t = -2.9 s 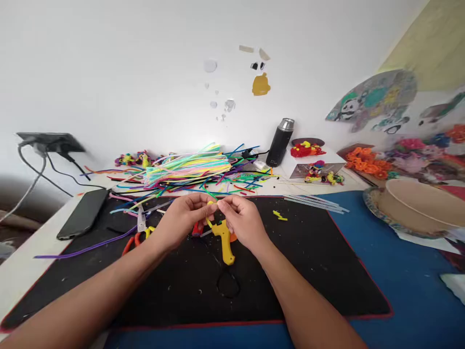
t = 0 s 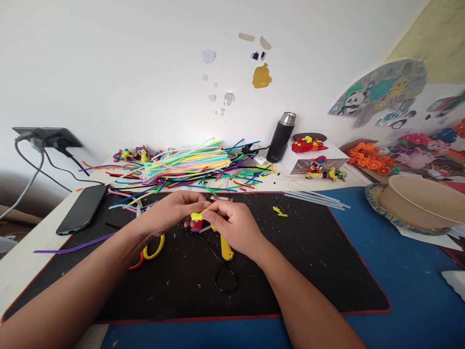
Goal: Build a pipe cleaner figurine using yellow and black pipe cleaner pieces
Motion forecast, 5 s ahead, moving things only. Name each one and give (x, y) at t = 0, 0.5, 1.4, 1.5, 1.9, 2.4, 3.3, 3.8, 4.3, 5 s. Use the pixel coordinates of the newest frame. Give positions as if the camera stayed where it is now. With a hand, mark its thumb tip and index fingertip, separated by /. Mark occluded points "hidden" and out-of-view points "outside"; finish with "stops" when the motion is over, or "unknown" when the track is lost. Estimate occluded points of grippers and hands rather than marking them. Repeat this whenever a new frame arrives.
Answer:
coiled yellow pipe cleaner piece: (197, 216) (204, 209) (199, 215) (200, 213) (203, 209) (209, 204) (215, 196) (211, 201) (200, 212) (200, 214)
left hand: (215, 207)/(205, 215) (205, 210)/(203, 213) (210, 206)/(211, 206) (209, 205)/(211, 204) (206, 206)/(209, 204) (216, 211)/(209, 214) (211, 204)/(206, 215) (207, 203)/(202, 211) (207, 205)/(200, 212) (206, 206)/(204, 206)
right hand: (203, 212)/(202, 220) (205, 207)/(208, 216) (204, 211)/(205, 219) (205, 209)/(206, 218) (208, 205)/(208, 213) (214, 200)/(215, 209) (221, 193)/(220, 201) (215, 199)/(214, 208) (204, 211)/(203, 219) (206, 208)/(204, 214)

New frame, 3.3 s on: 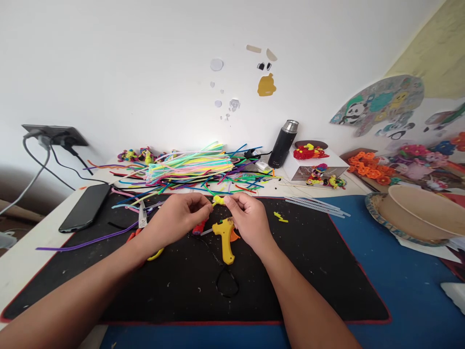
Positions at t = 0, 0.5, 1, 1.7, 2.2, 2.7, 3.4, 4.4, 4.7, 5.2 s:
coiled yellow pipe cleaner piece: (218, 200) (214, 205) (203, 215) (203, 217) (211, 207) (213, 205) (210, 211) (213, 207) (216, 205) (217, 203)
left hand: (215, 207)/(208, 217) (211, 206)/(205, 214) (211, 208)/(203, 215) (210, 209)/(207, 209) (208, 209)/(212, 205) (216, 206)/(210, 210) (216, 212)/(203, 218) (213, 210)/(211, 208) (212, 211)/(212, 204) (213, 208)/(213, 204)
right hand: (225, 197)/(223, 205) (219, 202)/(217, 211) (207, 214)/(206, 222) (210, 211)/(207, 217) (217, 202)/(217, 211) (218, 203)/(217, 212) (215, 210)/(212, 216) (217, 210)/(215, 208) (219, 209)/(217, 210) (218, 208)/(218, 211)

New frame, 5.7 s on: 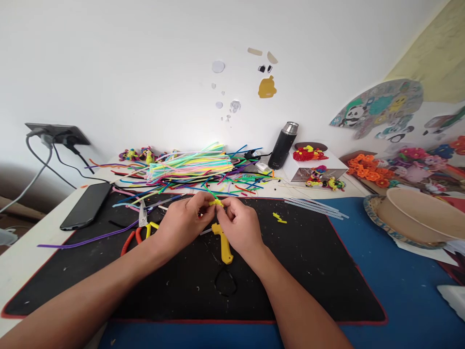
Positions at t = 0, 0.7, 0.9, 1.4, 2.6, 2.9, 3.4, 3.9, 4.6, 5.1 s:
right hand: (218, 206)/(217, 210) (218, 207)/(214, 205) (217, 207)/(214, 205) (218, 207)/(212, 206) (218, 206)/(213, 206) (218, 206)/(212, 208) (218, 203)/(216, 200) (217, 205)/(215, 203) (218, 199)/(218, 207) (220, 199)/(219, 204)

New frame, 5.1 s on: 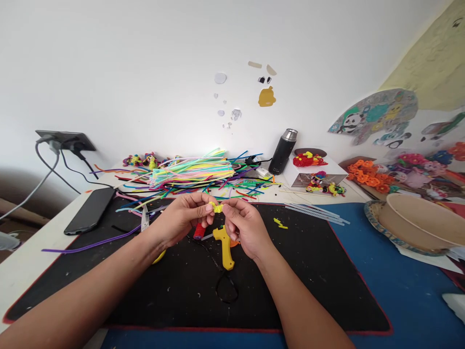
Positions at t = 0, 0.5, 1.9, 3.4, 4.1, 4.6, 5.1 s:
left hand: (217, 207)/(216, 208) (216, 211)/(216, 213) (219, 210)/(219, 207) (220, 213)/(219, 212) (218, 214)/(219, 213) (214, 205)/(217, 203) (215, 217)/(214, 212)

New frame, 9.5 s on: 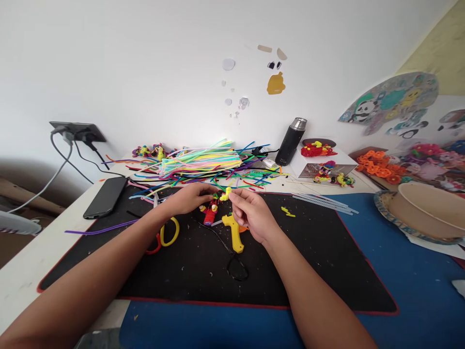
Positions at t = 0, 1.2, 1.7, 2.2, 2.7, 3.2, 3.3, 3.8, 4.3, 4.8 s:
red pipe cleaner figurine: (210, 210) (217, 187) (218, 185) (219, 186) (219, 195) (215, 205) stops
left hand: (218, 197)/(221, 194) (214, 172)/(208, 166) (215, 175)/(210, 166) (215, 176)/(210, 167) (216, 181)/(210, 177) (217, 189)/(217, 182) (220, 198)/(224, 184) (223, 204)/(227, 194) (223, 203)/(224, 197) (222, 204)/(223, 197)

